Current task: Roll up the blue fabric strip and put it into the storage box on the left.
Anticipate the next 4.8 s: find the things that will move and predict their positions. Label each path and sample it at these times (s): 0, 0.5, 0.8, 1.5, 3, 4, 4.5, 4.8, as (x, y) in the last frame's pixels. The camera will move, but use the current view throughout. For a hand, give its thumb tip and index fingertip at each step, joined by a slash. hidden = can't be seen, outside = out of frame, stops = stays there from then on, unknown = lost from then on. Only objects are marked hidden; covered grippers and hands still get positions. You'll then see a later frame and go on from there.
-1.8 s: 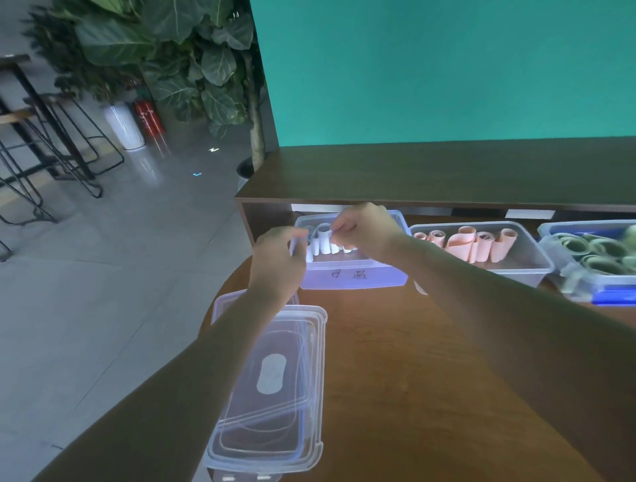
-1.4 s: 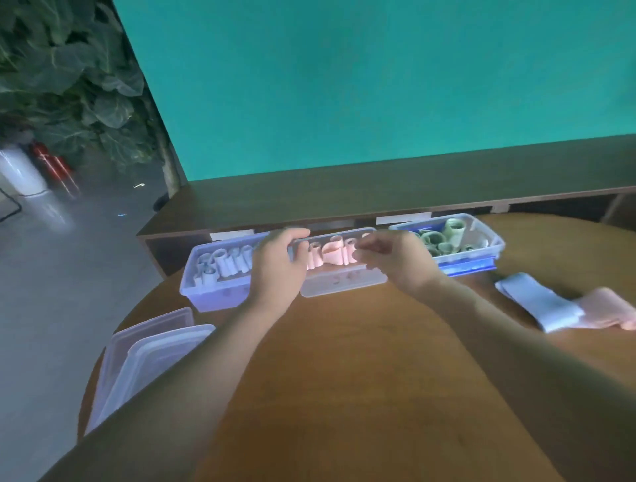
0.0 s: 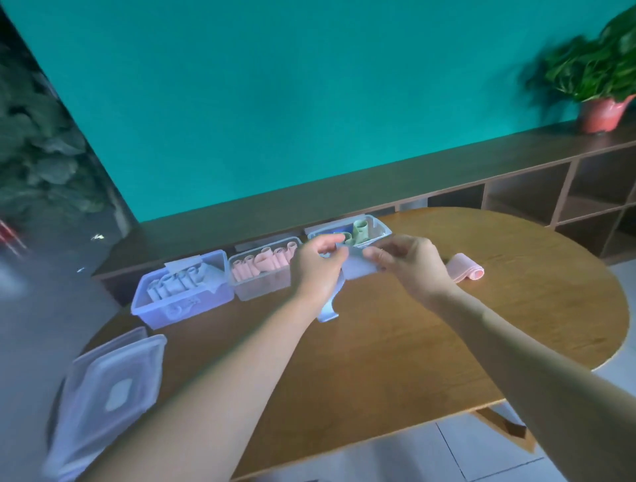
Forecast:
blue fabric strip: (346, 273) (232, 333) (115, 366) (246, 440) (295, 399) (274, 330) (269, 353) (271, 360)
left hand: (344, 247)/(347, 236) (240, 294)/(225, 259) (172, 351)/(163, 276) (194, 341)/(192, 316) (265, 318)/(264, 307) (270, 341)/(274, 343) (270, 390)/(274, 385) (277, 422)/(278, 413)
right hand: (365, 250)/(369, 253) (255, 298)/(254, 281) (183, 304)/(189, 278) (221, 300)/(219, 295) (281, 314)/(282, 315) (292, 309)/(290, 325) (295, 351)/(298, 363) (289, 412)/(293, 412)

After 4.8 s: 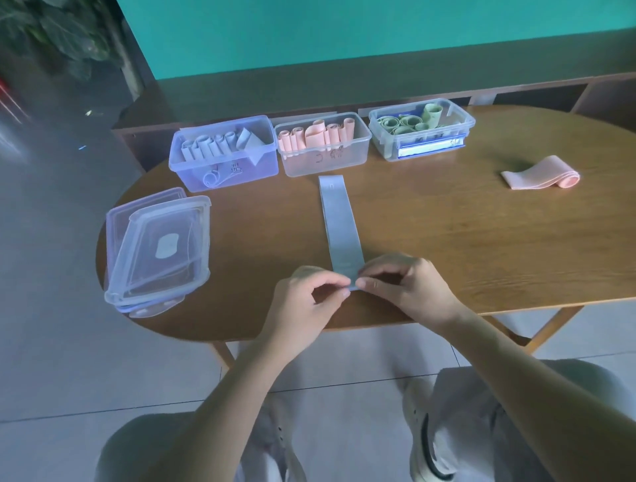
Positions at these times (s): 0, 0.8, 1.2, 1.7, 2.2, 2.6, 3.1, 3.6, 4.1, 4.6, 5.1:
left hand: (344, 290)/(346, 281) (344, 298)/(341, 297) (345, 292)/(342, 294) (338, 293)/(345, 295) (344, 293)/(337, 293) (343, 282)/(328, 285) (344, 290)/(345, 288) (338, 279)/(340, 280) (344, 283)/(344, 281) (338, 270)/(339, 269) (339, 264)/(339, 262)
right hand: (359, 283)/(360, 284) (364, 301)/(368, 302) (362, 296)/(368, 299) (361, 292)/(356, 298) (353, 297)/(358, 295) (353, 287)/(364, 285) (354, 286)/(362, 280) (361, 287)/(363, 283) (360, 278)/(364, 274) (358, 268)/(357, 268) (357, 269)/(355, 263)

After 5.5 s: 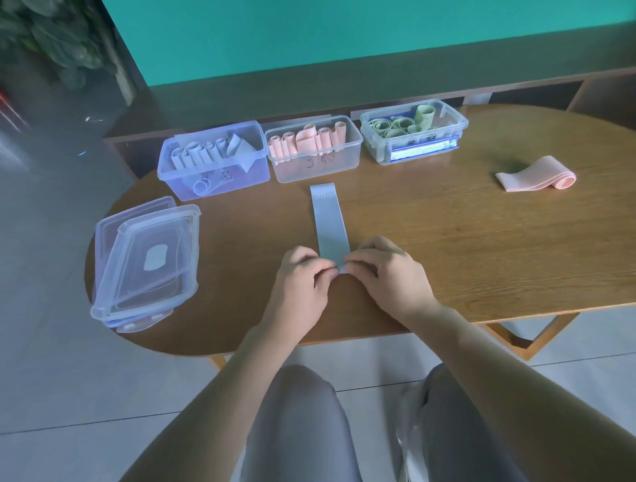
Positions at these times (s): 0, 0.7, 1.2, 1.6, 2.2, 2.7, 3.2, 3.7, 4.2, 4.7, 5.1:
blue fabric strip: (330, 227) (329, 220) (329, 218) (328, 215) (327, 208) (326, 205) (324, 202) (324, 198) (324, 195) (323, 191) (319, 188)
left hand: (330, 269)/(329, 265) (329, 260)/(327, 254) (326, 256)/(324, 248) (320, 243)/(320, 240) (329, 235)/(324, 231) (323, 226)/(322, 225) (327, 218)/(321, 215) (318, 209)/(318, 205) (319, 201)/(317, 196) (319, 195)/(315, 188) (320, 194)/(315, 183)
right hand: (349, 263)/(346, 260) (346, 256)/(343, 251) (350, 242)/(344, 242) (344, 243)/(342, 236) (344, 230)/(341, 220) (342, 220)/(338, 214) (343, 207)/(337, 211) (333, 207)/(330, 200) (334, 201)/(334, 197) (333, 197)/(331, 187) (333, 185)/(328, 179)

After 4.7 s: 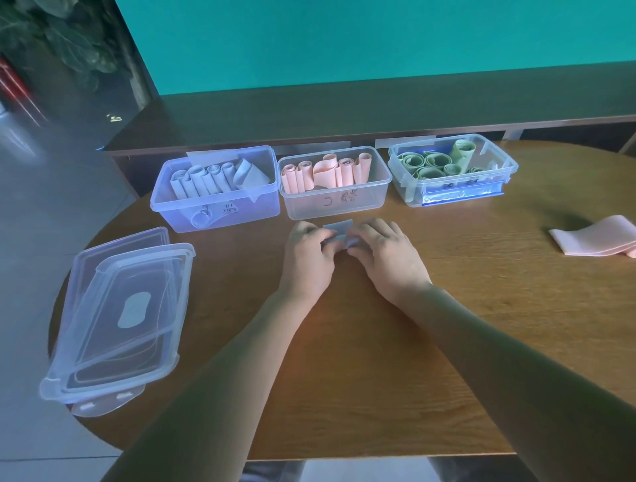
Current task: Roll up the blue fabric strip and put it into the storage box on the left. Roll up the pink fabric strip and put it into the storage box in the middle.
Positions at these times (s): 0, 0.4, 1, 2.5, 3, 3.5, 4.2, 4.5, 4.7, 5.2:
blue fabric strip: (341, 236) (337, 232) (339, 222) (224, 176) (259, 202) stops
left hand: (336, 241)/(331, 232) (337, 239)/(333, 225) (331, 233)/(330, 212) (177, 178)/(176, 167) (189, 182)/(190, 175) (200, 186)/(208, 183) (231, 184)/(237, 176) (380, 225)/(381, 212) (484, 270)/(476, 246) (542, 239)/(548, 222)
right hand: (353, 245)/(351, 233) (353, 230)/(347, 221) (351, 230)/(347, 211) (226, 162)/(239, 165) (269, 182)/(270, 172) (254, 193)/(269, 188) (314, 159)/(320, 173) (458, 244)/(455, 243) (548, 292)/(552, 279) (563, 245)/(573, 251)

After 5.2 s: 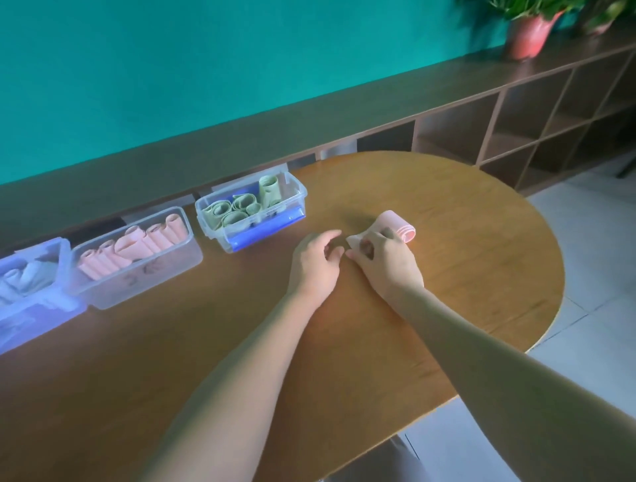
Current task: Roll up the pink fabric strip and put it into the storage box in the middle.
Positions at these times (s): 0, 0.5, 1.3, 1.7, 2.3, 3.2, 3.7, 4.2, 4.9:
pink fabric strip: (389, 228) (359, 260) outside (112, 439) (165, 390) (140, 389) (147, 383) (149, 368) (149, 360)
left hand: (337, 250)/(338, 233) (309, 293)/(303, 290) outside (26, 344)/(43, 333) (124, 323)/(114, 298) outside outside/(114, 475) (122, 451)/(126, 440) (120, 439)/(121, 427)
right hand: (353, 250)/(366, 251) (312, 297)/(314, 303) outside (89, 319)/(87, 333) (144, 290)/(154, 276) outside outside/(147, 481) (127, 454)/(148, 439) (130, 436)/(146, 414)

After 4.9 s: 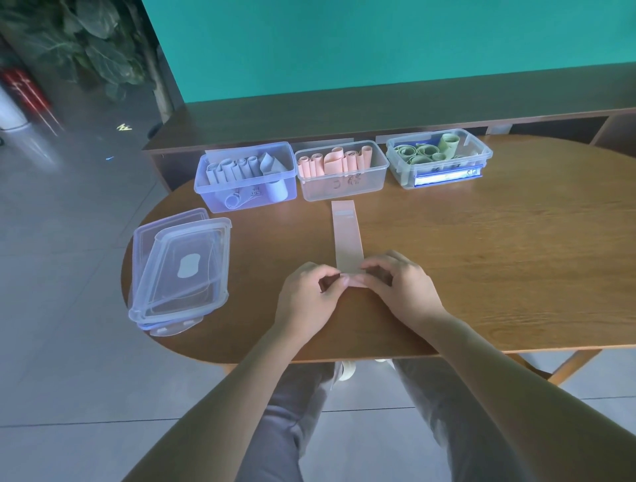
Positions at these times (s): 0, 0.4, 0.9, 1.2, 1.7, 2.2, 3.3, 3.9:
pink fabric strip: (348, 241) (348, 237) (346, 234) (346, 232) (346, 226) (345, 220) (346, 209) (343, 204)
left hand: (346, 276)/(340, 272) (347, 276)/(347, 270) (342, 259)/(343, 251) (345, 259)/(345, 248) (345, 246)/(343, 239) (344, 236)/(342, 231) (341, 210)/(339, 205) (342, 205)/(339, 197)
right hand: (356, 275)/(361, 269) (354, 273)/(356, 268) (354, 262)/(356, 256) (357, 254)/(359, 243) (359, 241)/(357, 239) (351, 233)/(357, 230) (351, 208)/(353, 205) (349, 198)/(350, 197)

